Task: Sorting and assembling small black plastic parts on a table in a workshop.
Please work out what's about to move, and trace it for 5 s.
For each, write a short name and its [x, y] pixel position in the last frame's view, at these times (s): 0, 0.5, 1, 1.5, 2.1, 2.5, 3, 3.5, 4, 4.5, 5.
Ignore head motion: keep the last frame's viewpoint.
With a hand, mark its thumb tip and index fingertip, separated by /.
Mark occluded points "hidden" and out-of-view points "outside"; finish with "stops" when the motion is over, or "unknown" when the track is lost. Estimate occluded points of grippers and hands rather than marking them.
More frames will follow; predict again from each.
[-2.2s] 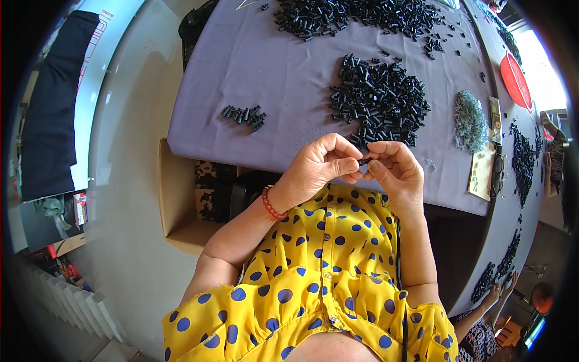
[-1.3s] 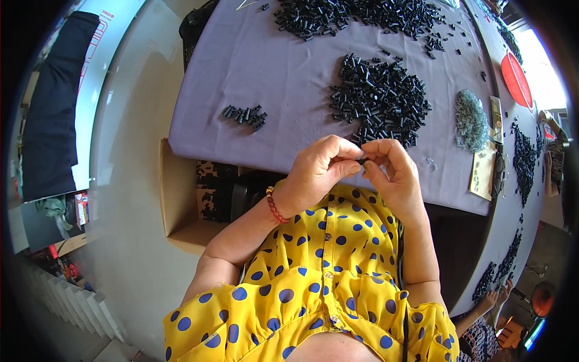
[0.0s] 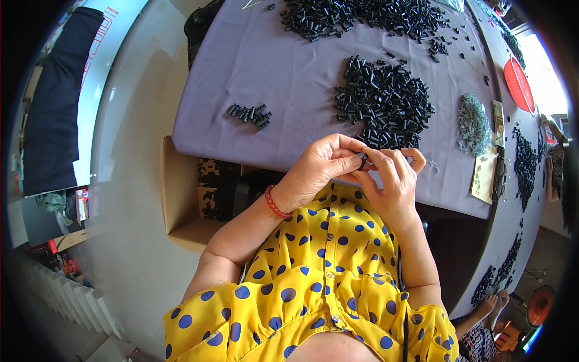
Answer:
left hand: [357, 157]/[363, 148] [357, 162]/[362, 150] [358, 159]/[365, 153] [357, 159]/[365, 152] [254, 110]/[250, 101] [258, 108]/[255, 100] [345, 111]/[346, 103] [356, 110]/[353, 107] [352, 110]/[350, 108] [351, 113]/[350, 109] [351, 116]/[352, 111]
right hand: [358, 170]/[366, 150] [353, 177]/[366, 159] [357, 173]/[369, 162] [360, 172]/[367, 159] [385, 159]/[379, 149] [387, 161]/[384, 150] [393, 165]/[391, 155] [440, 177]/[441, 167] [427, 178]/[429, 166] [428, 175]/[430, 168] [428, 165]/[432, 166]

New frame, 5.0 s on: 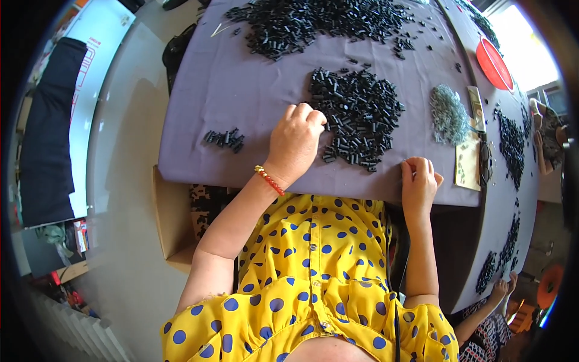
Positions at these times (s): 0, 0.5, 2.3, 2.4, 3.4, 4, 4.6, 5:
small black plastic tube part: hidden hidden [336, 130] [336, 132] [341, 148] [337, 174] [324, 178] [324, 167]
left hand: [322, 127]/[322, 122] [316, 125]/[318, 125] [332, 132]/[337, 124] [332, 133]/[337, 124] [337, 149]/[338, 143] [331, 167]/[334, 165] [318, 174]/[320, 171] [318, 165]/[321, 162]
right hand: [407, 163]/[411, 163] [402, 165]/[407, 167] [358, 135]/[359, 116] [357, 136]/[357, 117] [349, 149]/[338, 130] [342, 173]/[336, 157] [321, 142]/[329, 137] [339, 134]/[335, 123]

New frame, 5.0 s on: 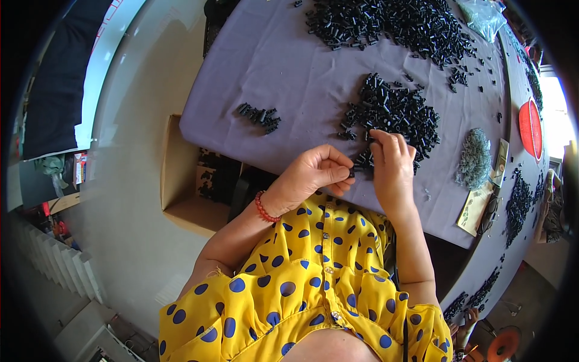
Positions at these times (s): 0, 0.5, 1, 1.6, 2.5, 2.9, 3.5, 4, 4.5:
small black plastic tube part: [351, 174] [365, 167] [367, 169] [368, 171] [367, 169] [368, 168] [369, 172] [369, 173] [367, 177]
small black plastic cap: [371, 140] [374, 167] [374, 169] [373, 170] hidden hidden hidden hidden hidden
left hand: [346, 171]/[348, 167] [358, 162]/[361, 159] [362, 165]/[364, 160] [361, 165]/[365, 162] [361, 170]/[362, 160] [360, 164]/[363, 157] [362, 164]/[365, 155] [360, 165]/[365, 156] [361, 168]/[366, 159]
right hand: [374, 147]/[374, 136] [380, 170]/[376, 162] [378, 171]/[377, 162] [375, 174]/[377, 160] [371, 175]/[374, 157] [368, 176]/[375, 155] [364, 175]/[375, 152] [359, 178]/[372, 165] [359, 180]/[369, 168]

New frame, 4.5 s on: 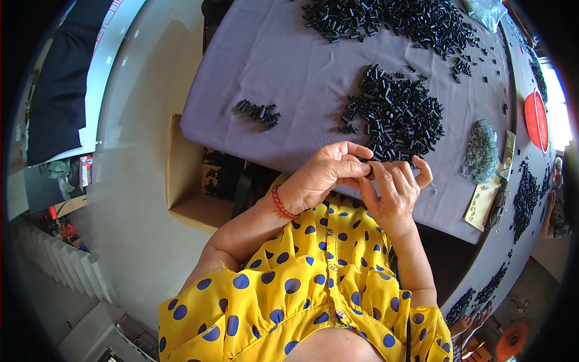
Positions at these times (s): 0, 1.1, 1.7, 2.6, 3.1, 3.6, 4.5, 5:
small black plastic tube part: hidden hidden hidden hidden [366, 161] [367, 180] [375, 188] [375, 190]
tiny metal spring: hidden hidden hidden hidden [431, 182] [417, 183] [387, 185] [380, 188]
left hand: [363, 163]/[369, 153] [252, 115]/[238, 98] [346, 104]/[350, 92] [364, 126]/[368, 111] [362, 163]/[366, 146] [365, 184]/[371, 166] [371, 184]/[377, 175] [371, 186]/[376, 179]
right hand: [362, 175]/[372, 163] [392, 160]/[386, 149] [391, 166]/[390, 156] [412, 179]/[412, 170] [433, 196]/[437, 188] [430, 184]/[433, 178] [392, 191]/[396, 189] [383, 193]/[387, 183]

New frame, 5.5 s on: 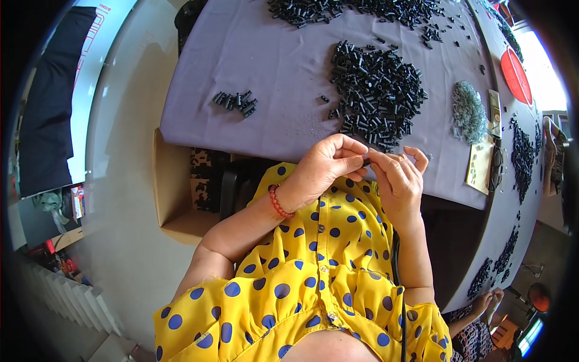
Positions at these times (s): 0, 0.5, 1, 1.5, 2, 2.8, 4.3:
small black plastic tube part: [366, 162] [371, 193] [368, 186] [363, 159] stops
small black plastic cap: hidden hidden [355, 115] [379, 152] [377, 154] [373, 157] hidden
left hand: [361, 157]/[365, 151] [369, 188]/[373, 184] [365, 181]/[368, 177] [356, 154]/[361, 146] stops
right hand: [376, 162]/[373, 152] [341, 119]/[340, 112] [362, 120]/[360, 113] [382, 151]/[378, 142] [379, 154]/[375, 145] [372, 160]/[372, 150] [357, 170]/[367, 147]

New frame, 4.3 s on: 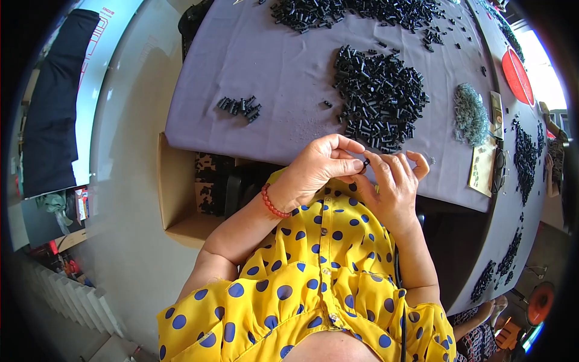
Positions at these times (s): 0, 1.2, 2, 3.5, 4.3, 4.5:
left hand: [357, 161]/[361, 150] [243, 96]/[232, 84] [226, 96]/[221, 91] [343, 103]/[349, 87] [340, 135]/[342, 115] [347, 143]/[348, 126]
right hand: [359, 173]/[368, 151] [381, 160]/[378, 149] [382, 158]/[377, 149] [430, 177]/[433, 163] [423, 162]/[426, 158] [422, 161]/[421, 155]

